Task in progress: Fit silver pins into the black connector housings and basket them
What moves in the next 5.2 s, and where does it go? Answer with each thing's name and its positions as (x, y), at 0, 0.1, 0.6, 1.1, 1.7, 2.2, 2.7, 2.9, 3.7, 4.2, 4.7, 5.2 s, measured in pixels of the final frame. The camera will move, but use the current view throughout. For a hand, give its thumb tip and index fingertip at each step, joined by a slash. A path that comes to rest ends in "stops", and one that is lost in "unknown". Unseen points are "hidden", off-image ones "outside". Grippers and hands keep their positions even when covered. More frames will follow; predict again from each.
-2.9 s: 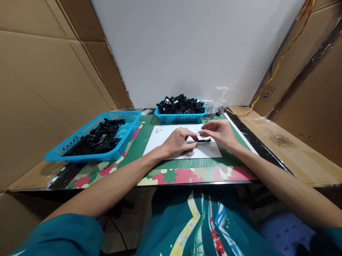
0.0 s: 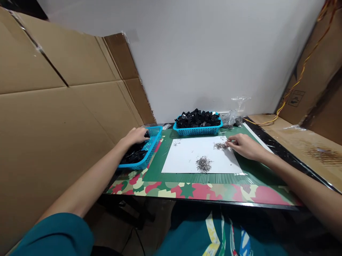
black connector housing: (147, 134) (147, 133) (147, 131) (177, 106) (208, 146) (215, 143) (216, 150) stops
left hand: (150, 139)/(148, 135) (150, 138)/(149, 135) (149, 131)/(149, 130) (179, 110)/(176, 108) (217, 145)/(215, 145) (213, 138)/(211, 142) (219, 147)/(216, 150) (219, 150)/(218, 146) (221, 156)/(220, 145) (221, 158)/(219, 147) (220, 158)/(219, 147) (220, 157)/(218, 150)
right hand: (226, 142)/(229, 149) (227, 142)/(230, 148) (226, 148)/(227, 151) (223, 142)/(227, 145) (223, 136)/(228, 139) (221, 137)/(226, 140) (218, 139)/(223, 141) (219, 138)/(223, 141) (222, 147)/(224, 150) stops

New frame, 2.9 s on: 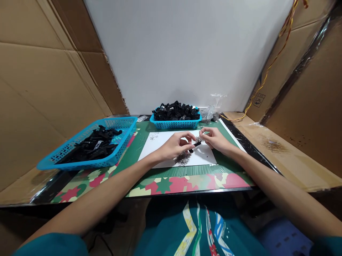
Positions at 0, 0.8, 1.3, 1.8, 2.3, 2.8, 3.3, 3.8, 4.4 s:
left hand: (197, 146)/(196, 142) (198, 152)/(198, 141) (198, 153)/(197, 143) (198, 153)/(197, 143) (197, 153)/(196, 146) (196, 150)/(196, 145) (195, 151)/(197, 146) (194, 151)/(196, 146) (194, 147)/(194, 144)
right hand: (197, 135)/(201, 138) (200, 143)/(202, 146) (202, 145)/(203, 148) (201, 144)/(203, 147) (201, 144)/(203, 147) (203, 133)/(201, 137) (198, 136)/(201, 141) (198, 138)/(201, 143) (194, 137)/(199, 143)

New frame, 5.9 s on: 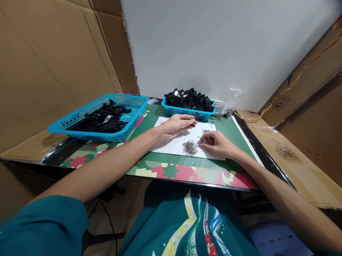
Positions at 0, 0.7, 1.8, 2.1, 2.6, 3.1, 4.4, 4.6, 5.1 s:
black connector housing: (193, 124) (199, 119) (202, 120) (207, 120) (209, 122) (210, 123) (207, 128) (208, 130) (207, 139)
left hand: (195, 120)/(196, 118) (202, 126)/(200, 124) (208, 130)/(204, 123) (207, 127)/(207, 121) (206, 128)/(211, 120) (209, 134)/(208, 124) (208, 124)/(211, 130) (209, 133)/(209, 123) (203, 139)/(204, 138)
right hand: (200, 145)/(201, 147) (205, 134)/(207, 137) (205, 130)/(206, 133) (212, 133)/(211, 133) (212, 133)/(210, 134) (211, 134)/(208, 139) (214, 129)/(209, 131) (213, 131)/(209, 132) (210, 131)/(205, 134)

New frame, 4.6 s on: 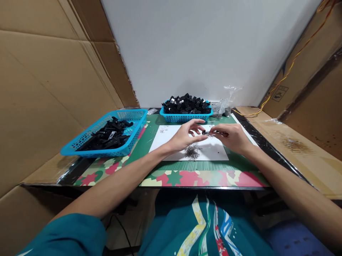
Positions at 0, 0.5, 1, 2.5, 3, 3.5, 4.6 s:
black connector housing: (207, 133) (208, 141) (208, 142) (173, 95) hidden hidden hidden
black connector housing: hidden hidden hidden hidden hidden (124, 119) (176, 104)
left hand: (208, 135)/(207, 125) (204, 142)/(205, 140) (204, 144)/(206, 144) (177, 92)/(175, 94) (138, 113)/(136, 112) (130, 126)/(128, 123) (186, 106)/(181, 105)
right hand: (212, 133)/(209, 135) (210, 134)/(205, 137) (203, 132)/(209, 135) (213, 121)/(214, 126) (221, 126)/(215, 128) (219, 130)/(216, 134) (213, 126)/(216, 130)

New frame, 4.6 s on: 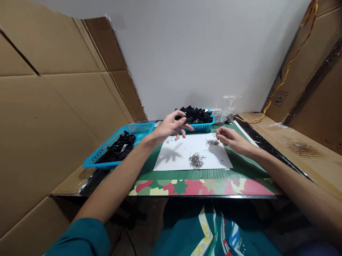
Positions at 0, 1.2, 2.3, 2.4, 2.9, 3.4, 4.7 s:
black connector housing: (180, 117) (203, 140) (205, 138) (208, 138) (207, 149) stops
left hand: (188, 118)/(184, 118) (210, 140)/(208, 142) (208, 138)/(210, 133) (206, 137)/(209, 133) (212, 153)/(213, 150) stops
right hand: (215, 135)/(219, 138) (208, 143)/(209, 136) (212, 136)/(218, 138) (214, 136)/(219, 139) (216, 149)/(218, 152) (216, 148)/(217, 151) (215, 146)/(216, 149)

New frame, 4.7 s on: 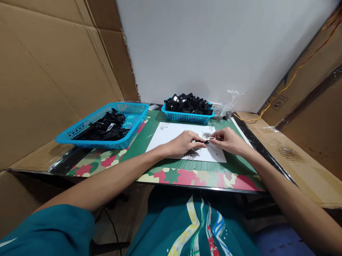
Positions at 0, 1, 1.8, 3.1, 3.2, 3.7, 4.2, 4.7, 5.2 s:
black connector housing: (204, 142) (206, 142) (206, 137) (201, 125) (203, 125) (203, 126) (204, 133) (206, 127) (209, 126)
left hand: (207, 146)/(208, 143) (205, 144)/(208, 144) (205, 136)/(206, 139) (200, 131)/(203, 134) (201, 132)/(203, 135) (201, 133)/(204, 136) (208, 140)/(205, 142) (206, 135)/(204, 137) (209, 136)/(199, 132)
right hand: (211, 139)/(211, 142) (206, 133)/(213, 137) (213, 126)/(214, 131) (205, 149)/(207, 151) (205, 146)/(208, 149) (206, 150)/(207, 152) (204, 140)/(208, 137) (206, 135)/(206, 138) (210, 135)/(211, 141)

